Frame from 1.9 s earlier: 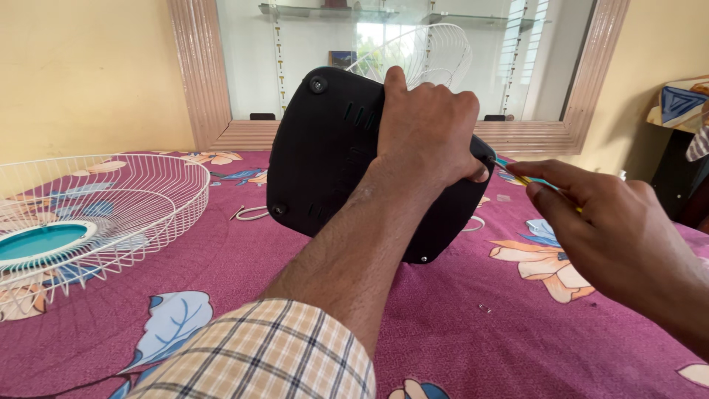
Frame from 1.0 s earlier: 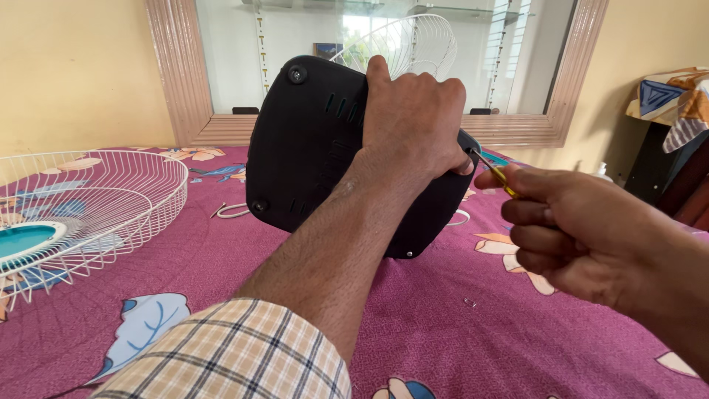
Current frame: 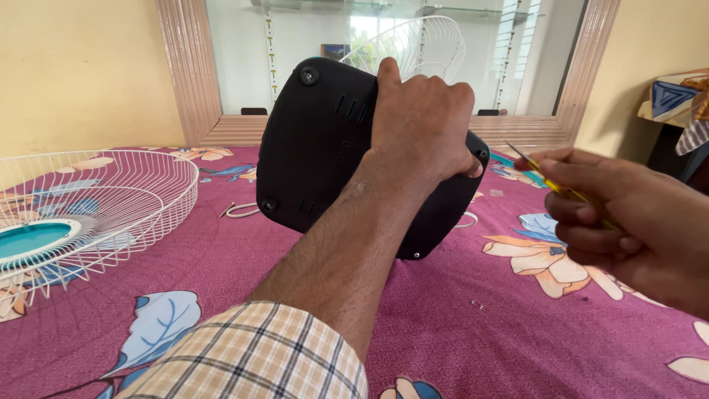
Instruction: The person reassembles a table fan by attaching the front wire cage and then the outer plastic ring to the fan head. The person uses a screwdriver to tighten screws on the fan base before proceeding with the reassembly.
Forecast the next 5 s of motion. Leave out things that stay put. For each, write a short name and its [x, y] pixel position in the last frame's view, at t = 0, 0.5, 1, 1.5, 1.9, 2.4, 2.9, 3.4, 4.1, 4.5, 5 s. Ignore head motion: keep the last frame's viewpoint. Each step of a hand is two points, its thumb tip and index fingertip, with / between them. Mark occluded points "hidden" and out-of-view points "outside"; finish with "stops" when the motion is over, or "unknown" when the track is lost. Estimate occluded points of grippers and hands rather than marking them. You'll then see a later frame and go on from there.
yellow-handled screwdriver: [552, 184] [534, 188] [529, 184] [526, 181] [508, 172] [515, 183] [514, 180] [511, 171] [512, 173] [504, 174] [513, 178]
left hand: [480, 178]/[448, 122] [481, 171]/[450, 121] [481, 169]/[447, 121] [481, 170]/[449, 122] [485, 172]/[457, 120] [486, 173]/[449, 121] [484, 171]/[450, 116] [483, 172]/[450, 119] [471, 168]/[455, 126] [451, 150]/[452, 124] [468, 151]/[461, 125]
right hand: [560, 164]/[540, 181] [527, 198]/[531, 181] [519, 191]/[526, 177] [521, 189]/[527, 177] [513, 179]/[497, 192] [544, 177]/[505, 186] [538, 177]/[491, 174] [509, 179]/[504, 163] [516, 183]/[516, 170] [525, 164]/[494, 178] [539, 171]/[502, 168]

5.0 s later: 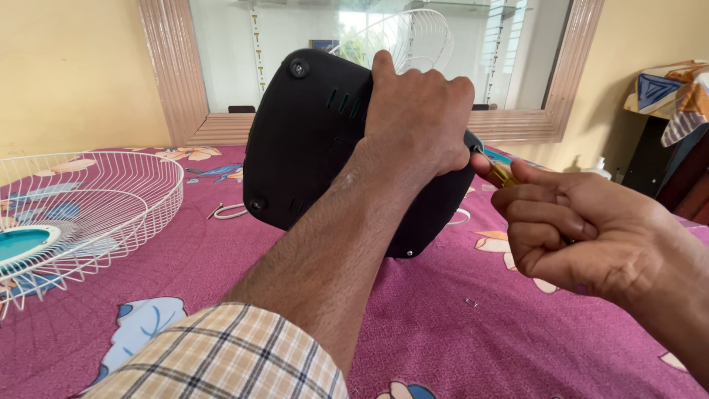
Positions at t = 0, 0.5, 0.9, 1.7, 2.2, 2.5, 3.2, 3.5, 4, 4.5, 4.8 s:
yellow-handled screwdriver: [498, 173] [514, 179] [526, 176] [512, 179] [493, 168] [491, 164] [489, 175] [484, 175] [488, 185] [540, 184] [547, 166]
left hand: [454, 147]/[447, 121] [455, 166]/[443, 114] [455, 164]/[443, 93] [442, 194]/[425, 126] [438, 194]/[432, 118] [434, 194]/[427, 118] [435, 194]/[432, 117] [434, 196]/[429, 119] [433, 197]/[428, 118] [436, 196]/[422, 123] [440, 195]/[424, 123]
right hand: [524, 165]/[488, 163] [538, 164]/[498, 183] [529, 194]/[525, 170] [511, 191]/[515, 171] [509, 175]/[499, 169] [501, 165]/[486, 169] [499, 162]/[461, 173] [510, 180]/[472, 172] [510, 184]/[469, 175] [548, 169]/[524, 186] [534, 177]/[533, 149]

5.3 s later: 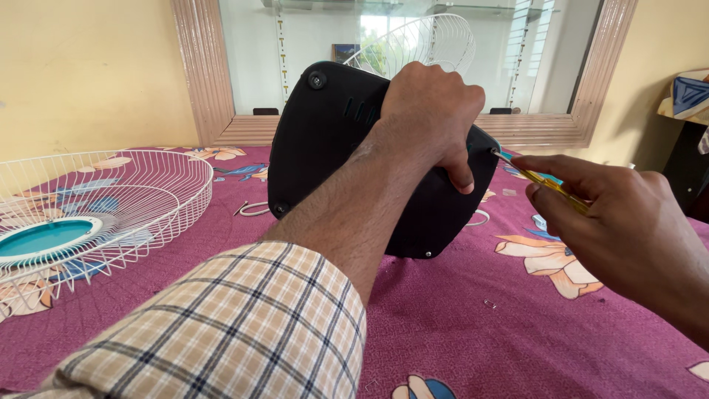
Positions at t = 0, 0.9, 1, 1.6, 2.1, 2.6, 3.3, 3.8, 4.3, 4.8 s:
yellow-handled screwdriver: [538, 180] [517, 174] [514, 177] [517, 185] [523, 188] [594, 159] [540, 181] [526, 181] stops
left hand: [465, 199]/[449, 128] [464, 200]/[447, 130] [465, 202]/[449, 125] [461, 202]/[454, 127] [462, 199]/[453, 126] [486, 186]/[488, 123] [489, 171]/[486, 123] [487, 168]/[484, 134] [493, 170]/[484, 133] [489, 169]/[482, 128]
right hand: [532, 189]/[528, 165] [530, 175]/[514, 178] [528, 179]/[507, 194] [541, 173]/[502, 170] [549, 183]/[502, 188] [588, 171]/[601, 154] [534, 189]/[536, 171] [547, 173]/[517, 188] [550, 176]/[517, 171] [553, 192]/[515, 178]

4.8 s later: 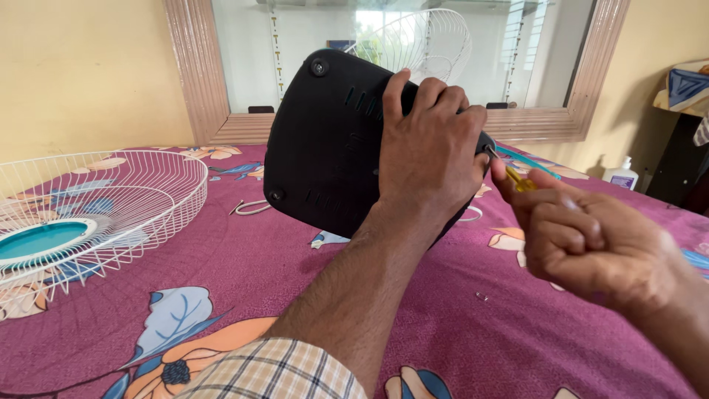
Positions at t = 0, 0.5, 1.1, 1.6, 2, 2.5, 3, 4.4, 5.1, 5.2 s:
yellow-handled screwdriver: [517, 180] [579, 156] [554, 185] [538, 188] [539, 187] [540, 184] [538, 181] [510, 177] [576, 173] [594, 168]
left hand: [482, 163]/[474, 122] [469, 162]/[480, 99] [382, 79]/[300, 18] [333, 117]/[317, 140] [334, 120]/[319, 150] [336, 119]/[319, 144] [365, 75]/[286, 6] [458, 134]/[396, 109] [461, 146]/[412, 96] [465, 145]/[422, 88]
right hand: [546, 184]/[509, 171] [571, 172]/[586, 155] [547, 204]/[543, 171] [536, 202]/[538, 176] [529, 199]/[531, 170] [532, 195]/[530, 167] [531, 192]/[533, 167] [527, 168]/[487, 168] [578, 150]/[552, 172] [602, 149]/[577, 167]

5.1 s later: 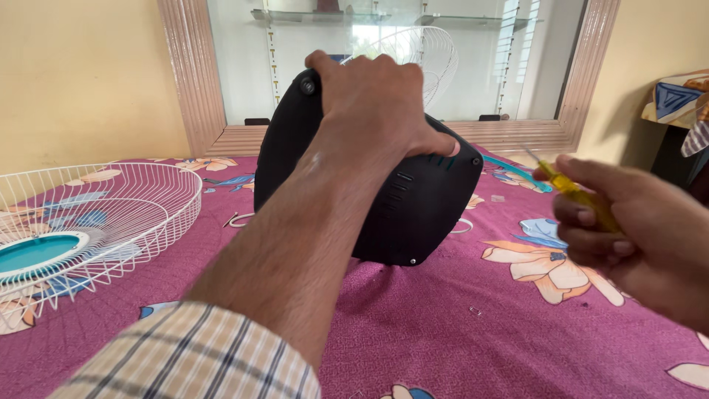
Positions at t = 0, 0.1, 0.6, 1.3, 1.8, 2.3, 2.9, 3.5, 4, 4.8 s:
yellow-handled screwdriver: [563, 184] [581, 179] [544, 186] [527, 185] [524, 182] [529, 184] [510, 176] [502, 188] [501, 187] [538, 187]
left hand: [449, 158]/[402, 109] [453, 157]/[411, 101] [464, 179]/[435, 125] [473, 180]/[428, 123] [471, 181]/[428, 127] [474, 180]/[428, 129] [472, 182]/[427, 126] [468, 183]/[428, 130] [474, 180]/[430, 131] [470, 180]/[421, 126]
right hand: [564, 161]/[540, 183] [587, 161]/[564, 178] [543, 202]/[537, 180] [524, 197]/[526, 177] [518, 191]/[516, 171] [521, 197]/[515, 173] [522, 184]/[519, 180] [523, 179]/[489, 189] [518, 185]/[500, 176] [514, 189]/[517, 162]

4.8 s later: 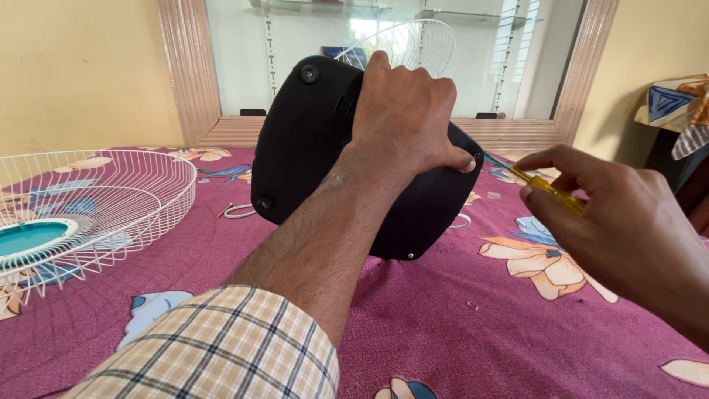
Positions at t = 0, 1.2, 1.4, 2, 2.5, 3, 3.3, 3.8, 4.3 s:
table fan with black base: [366, 165] [364, 163] [361, 164] [373, 165] [377, 170] [388, 149] [393, 122] [374, 117] [383, 102]
yellow-handled screwdriver: [538, 184] [497, 173] [494, 176] [518, 210] [516, 237] [508, 240] [501, 238] [450, 242] [448, 232]
left hand: [471, 176]/[424, 120] [461, 172]/[422, 118] [459, 174]/[417, 118] [480, 170]/[474, 129] [340, 223]/[347, 253] [387, 197]/[355, 232] [387, 174]/[367, 196] [363, 171]/[372, 182] [366, 164]/[386, 176]
right hand: [515, 185]/[518, 159] [501, 173]/[487, 185] [510, 173]/[483, 191] [528, 201]/[496, 218] [515, 250]/[499, 242] [507, 254]/[497, 243] [489, 245]/[497, 237] [432, 247]/[428, 221] [438, 239]/[432, 214]

